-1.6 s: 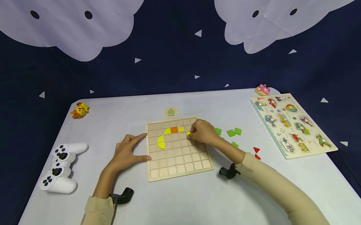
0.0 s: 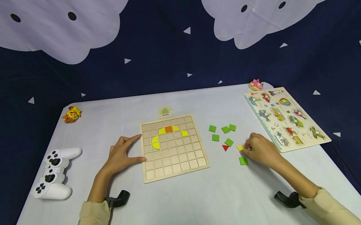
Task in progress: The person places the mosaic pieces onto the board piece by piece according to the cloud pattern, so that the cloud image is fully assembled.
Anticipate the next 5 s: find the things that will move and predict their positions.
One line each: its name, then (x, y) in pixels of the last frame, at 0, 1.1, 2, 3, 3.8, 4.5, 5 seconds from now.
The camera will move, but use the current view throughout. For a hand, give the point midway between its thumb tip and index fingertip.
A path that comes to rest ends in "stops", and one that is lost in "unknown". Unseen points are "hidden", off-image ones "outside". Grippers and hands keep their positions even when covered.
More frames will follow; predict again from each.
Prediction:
yellow quarter-circle tile: (240, 148) (240, 148) (241, 149) (241, 149) (214, 143) (197, 143) (190, 141)
right hand: (245, 152) (240, 148) (244, 152) (242, 151) (216, 146) (198, 144) (191, 143)

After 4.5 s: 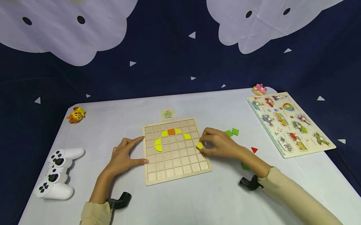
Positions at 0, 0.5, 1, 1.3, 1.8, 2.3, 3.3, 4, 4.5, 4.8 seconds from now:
yellow quarter-circle tile: (200, 146) (192, 144) (189, 142) stops
green square tile: (218, 141) (218, 141) (218, 141) (218, 141) (218, 141) (218, 141) (218, 142) (216, 142) (209, 141) (196, 141)
right hand: (201, 147) (194, 146) (191, 145) (189, 145) (189, 145) (190, 145) (219, 144) (218, 144) (210, 143) (198, 143)

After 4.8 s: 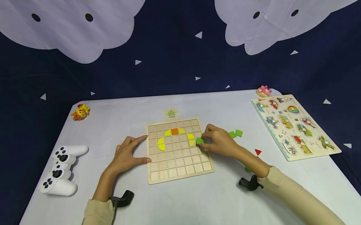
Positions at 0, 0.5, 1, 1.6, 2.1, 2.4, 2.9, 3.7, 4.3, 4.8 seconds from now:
green square tile: (200, 141) (182, 142) (174, 141) (170, 139) stops
green square tile: (219, 133) (219, 133) (219, 133) (219, 133) (219, 133) (219, 133) (219, 133) (219, 133) (216, 131) (198, 134)
right hand: (202, 143) (184, 143) (176, 141) (171, 140) (169, 141) (169, 141) (181, 137) (222, 134) (218, 134) (201, 136)

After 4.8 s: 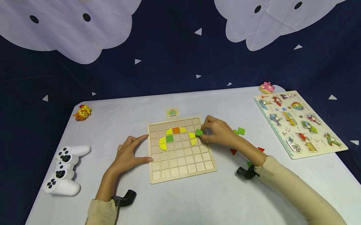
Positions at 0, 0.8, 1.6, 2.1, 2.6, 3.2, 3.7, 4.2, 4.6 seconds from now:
green square tile: (199, 133) (180, 138) (177, 137) stops
green square tile: (235, 132) (235, 132) (235, 132) (235, 132) (235, 132) (234, 133) (231, 133) (220, 133) (208, 133)
right hand: (202, 134) (183, 140) (179, 138) (201, 133) (226, 133) (236, 134) (233, 135) (221, 135) (210, 135)

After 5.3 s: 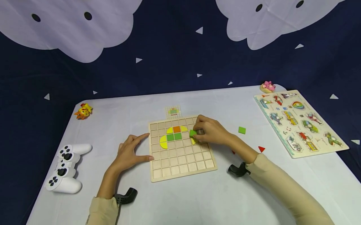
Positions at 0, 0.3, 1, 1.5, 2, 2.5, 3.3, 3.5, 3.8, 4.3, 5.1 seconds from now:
green square tile: (193, 133) (188, 134) stops
green square tile: (242, 130) (242, 130) (242, 130) (242, 130) (242, 130) (242, 130) (242, 132) (241, 132) (238, 131) (225, 132) (201, 137)
right hand: (194, 134) (189, 135) (186, 136) (191, 133) (216, 132) (237, 131) (244, 133) (243, 133) (238, 132) (226, 133) (201, 138)

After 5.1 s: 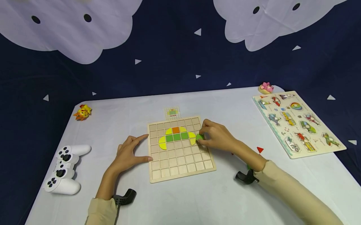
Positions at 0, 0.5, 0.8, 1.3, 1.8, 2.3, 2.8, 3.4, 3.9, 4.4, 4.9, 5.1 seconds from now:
green square tile: (200, 137) (185, 141) (177, 143) (170, 144) stops
green square tile: (237, 146) (237, 146) (237, 146) (237, 146) (237, 146) (237, 146) (237, 145) (237, 145) (235, 143) (213, 141) (189, 143) (183, 144)
right hand: (200, 139) (186, 142) (177, 144) (171, 146) (168, 147) (181, 142) (219, 139) (238, 146) (236, 145) (214, 143) (191, 144) (185, 145)

